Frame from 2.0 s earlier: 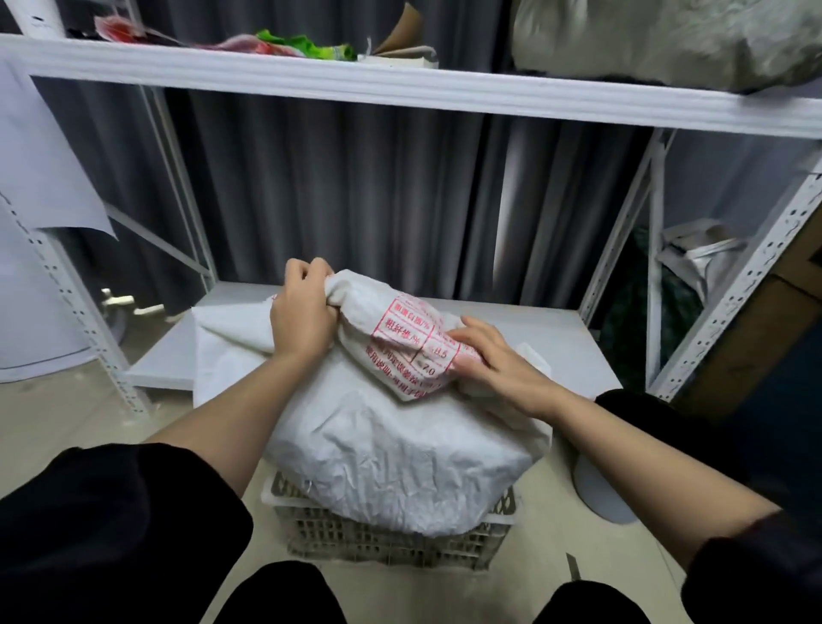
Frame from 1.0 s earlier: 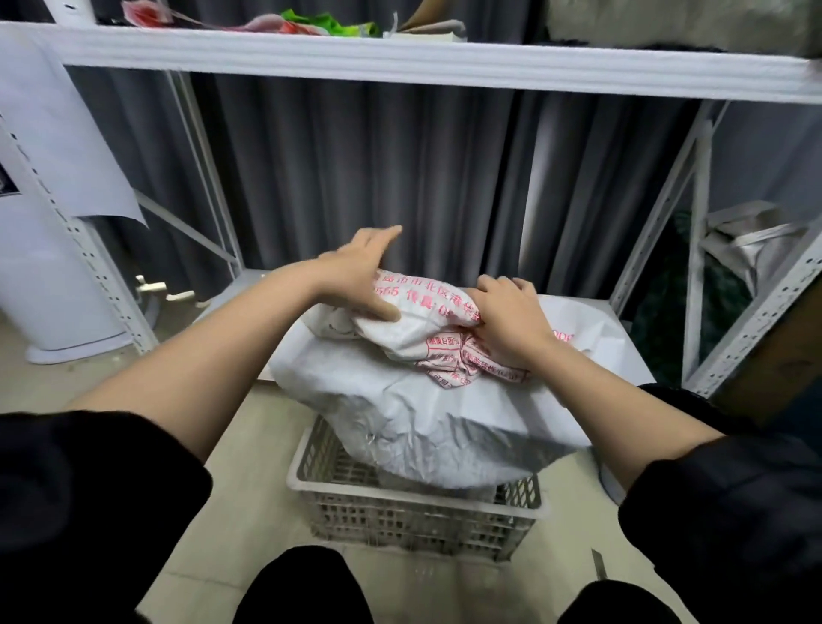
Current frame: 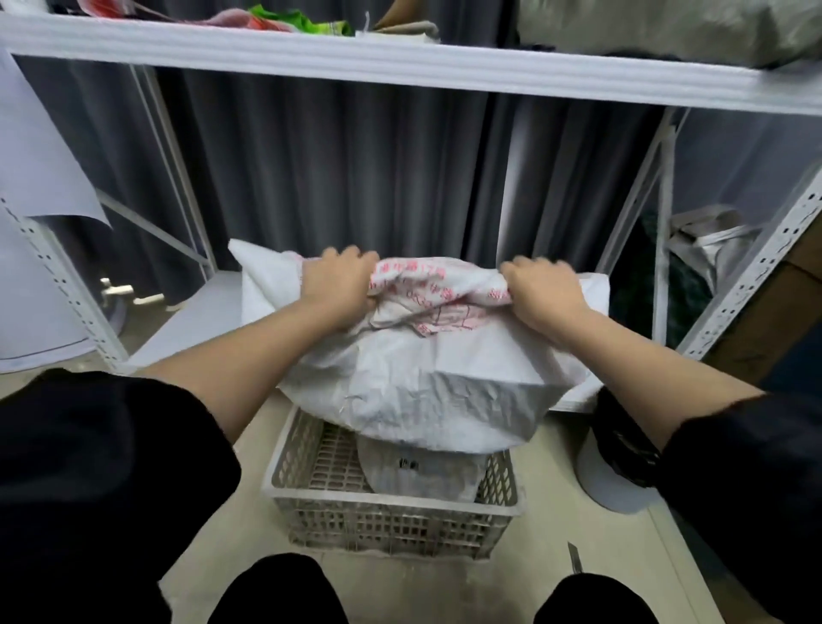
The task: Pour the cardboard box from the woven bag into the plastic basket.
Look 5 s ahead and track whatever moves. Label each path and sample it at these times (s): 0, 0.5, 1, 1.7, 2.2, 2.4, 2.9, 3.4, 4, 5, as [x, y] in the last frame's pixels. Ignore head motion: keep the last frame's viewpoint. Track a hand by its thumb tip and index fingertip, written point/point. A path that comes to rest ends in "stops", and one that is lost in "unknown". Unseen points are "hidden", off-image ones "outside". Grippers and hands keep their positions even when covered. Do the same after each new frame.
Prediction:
white woven bag with red print: [424, 360] [406, 349] [403, 344] [401, 330] [393, 319] [403, 319] [407, 305] [396, 287] [398, 275] [424, 296]
left hand: [378, 282]/[365, 253] [362, 264]/[347, 237] [352, 251]/[335, 229] [351, 244]/[320, 223] [346, 225]/[312, 205] [343, 220]/[307, 205] [343, 196]/[305, 182] [358, 220]/[325, 204] [346, 158]/[313, 138] [394, 223]/[384, 170]
right hand: [521, 277]/[512, 268] [524, 254]/[518, 247] [498, 266]/[523, 218] [518, 257]/[520, 258] [491, 246]/[498, 250] [500, 232]/[506, 236] [531, 215]/[537, 220] [486, 262]/[495, 266] [496, 210]/[508, 215] [505, 223]/[530, 119]

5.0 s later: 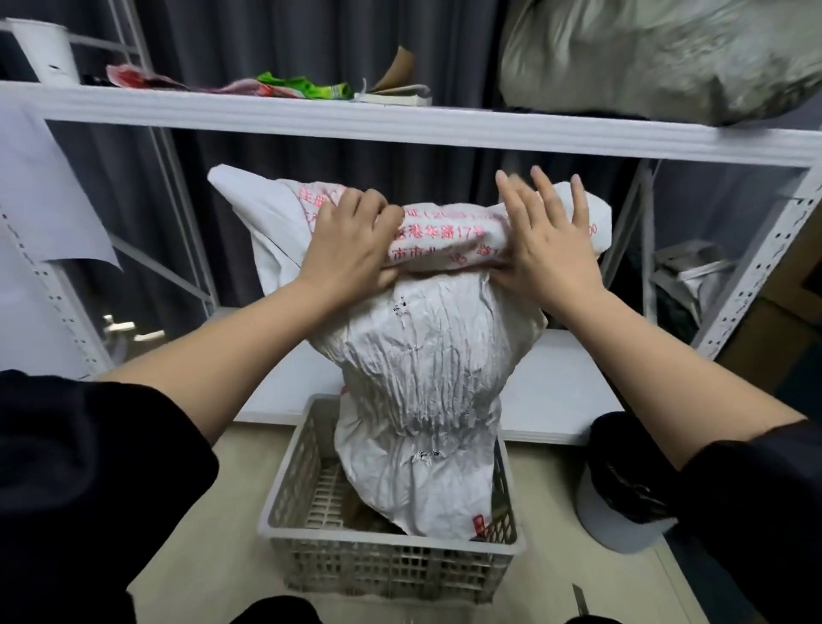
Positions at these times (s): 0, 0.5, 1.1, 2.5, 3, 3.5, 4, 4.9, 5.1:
white woven bag with red print: [417, 335] [427, 352] [409, 305] [396, 322] [411, 296] [437, 237] [469, 251] [438, 233] [443, 222]
left hand: [389, 267]/[379, 221] [396, 324]/[384, 219] [395, 226]/[388, 186] [367, 254]/[363, 208] [406, 201]/[379, 167] [448, 119]/[378, 84] [442, 177]/[419, 146] [364, 141]/[364, 125] [364, 94]/[374, 110]
right hand: [491, 266]/[508, 176] [507, 270]/[500, 257] [479, 235]/[490, 146] [475, 225]/[484, 175] [492, 198]/[516, 139] [513, 90]/[566, 2] [569, 140]/[580, 83] [512, 222]/[585, 175] [515, 216]/[555, 187]

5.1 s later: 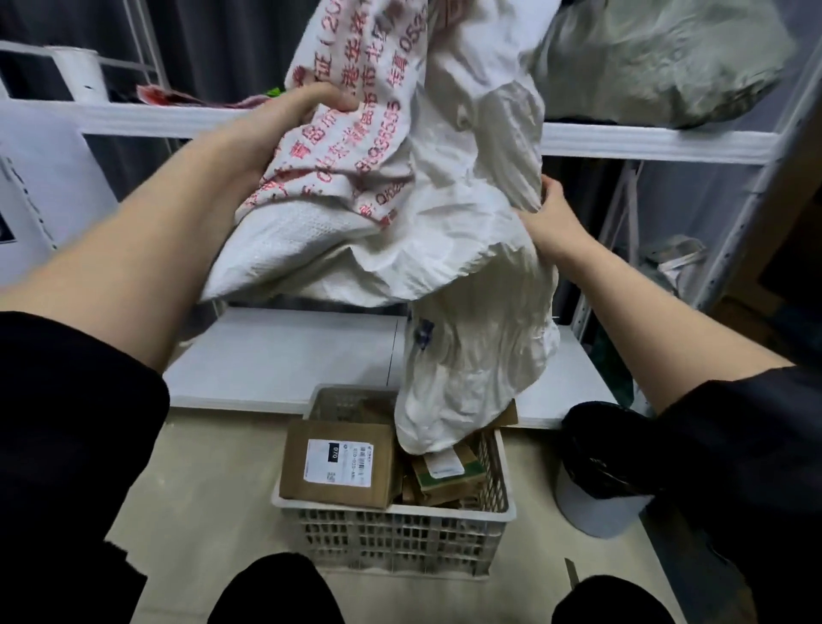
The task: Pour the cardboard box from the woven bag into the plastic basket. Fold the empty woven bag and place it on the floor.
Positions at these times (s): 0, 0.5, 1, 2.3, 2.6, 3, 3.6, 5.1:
white woven bag with red print: [430, 212] [433, 229] [467, 303] [489, 357] [481, 377] [508, 387] [488, 383] [421, 411]
right hand: [492, 208]/[528, 183] [526, 182]/[523, 197] [554, 221]/[557, 227] [601, 221]/[603, 222] [631, 217]/[631, 226] [660, 194]/[663, 202] [626, 218]/[625, 223] [471, 299]/[466, 330]

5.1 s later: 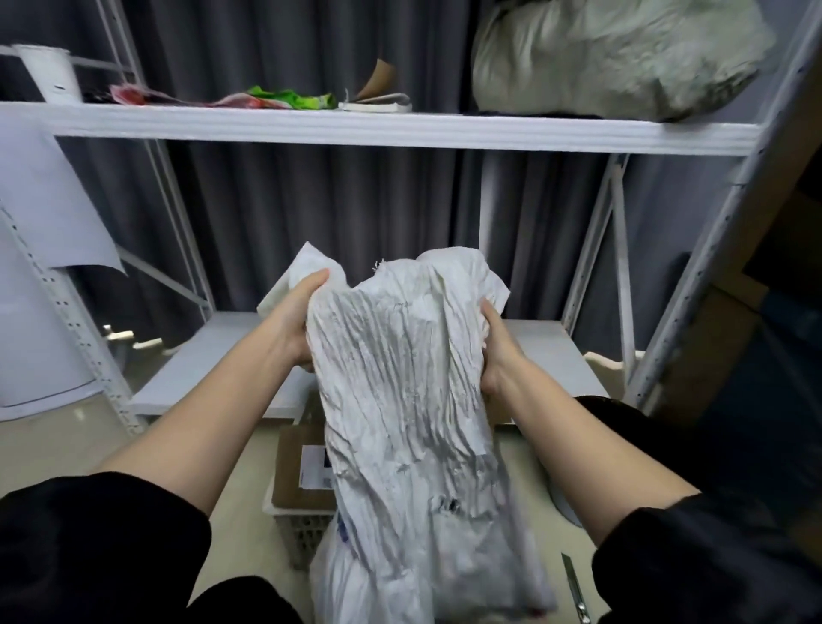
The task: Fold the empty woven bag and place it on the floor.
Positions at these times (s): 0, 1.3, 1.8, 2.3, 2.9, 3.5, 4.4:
white woven bag with red print: [411, 412] [431, 324] [453, 332] [436, 342] [401, 352] [399, 366] [454, 358]
left hand: [339, 270]/[351, 308] [209, 151]/[224, 150] [208, 127]/[207, 153] [153, 97]/[178, 121] [274, 126]/[189, 24] [169, 198]/[144, 141] [299, 190]/[297, 190]
right hand: [459, 296]/[456, 328] [636, 160]/[627, 152] [695, 124]/[689, 123] [705, 131]/[682, 132] [555, 158]/[589, 92] [620, 211]/[627, 207] [610, 196]/[608, 191]

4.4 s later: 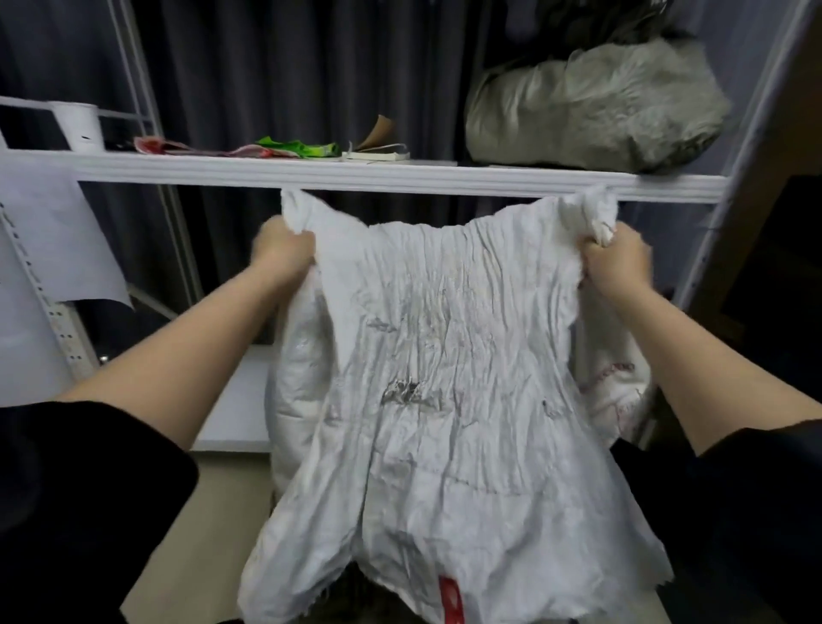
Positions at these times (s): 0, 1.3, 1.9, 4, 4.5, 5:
white woven bag with red print: [450, 392] [368, 319] [346, 310] hidden [489, 369] [481, 360]
left hand: [307, 236]/[304, 235] [290, 244]/[289, 236] [283, 222]/[301, 222] unknown
right hand: [590, 243]/[588, 238] [508, 374]/[521, 330] [369, 569]/[357, 528] unknown

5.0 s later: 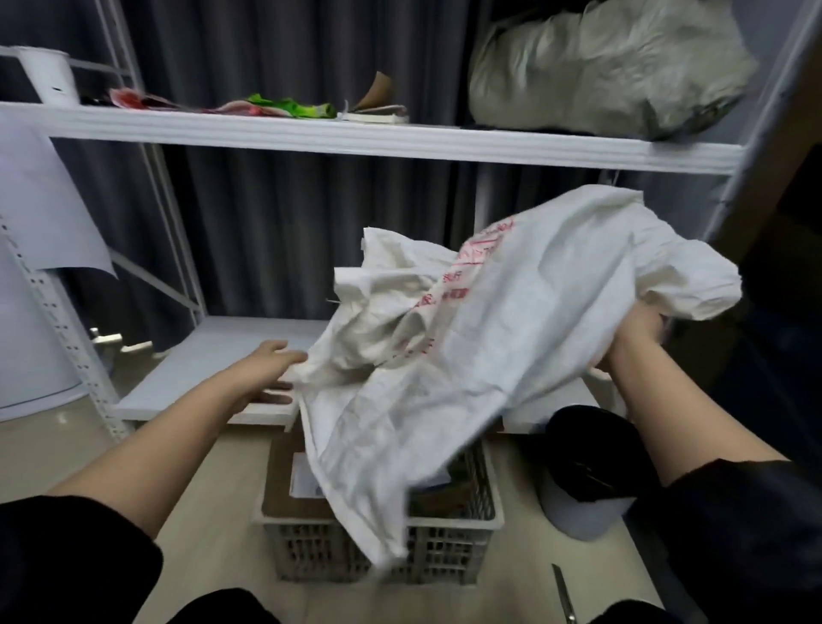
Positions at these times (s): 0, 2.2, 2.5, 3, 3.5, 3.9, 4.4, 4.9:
white woven bag with red print: [482, 335] [441, 302] [402, 347] [411, 347] [405, 381] [360, 401] [375, 351] [367, 310]
left hand: [308, 351]/[293, 342] [395, 288]/[408, 261] [370, 276]/[379, 258] [375, 276]/[367, 281] [384, 302]/[376, 281] [384, 286]/[389, 280] [353, 239]/[350, 220] [322, 302]/[308, 248]
right hand: [611, 286]/[627, 279] [582, 170]/[551, 169] [482, 240]/[455, 257] [463, 275]/[463, 275] [474, 269]/[517, 245] [404, 347]/[400, 246] [424, 308]/[439, 290] [428, 295]/[438, 283]

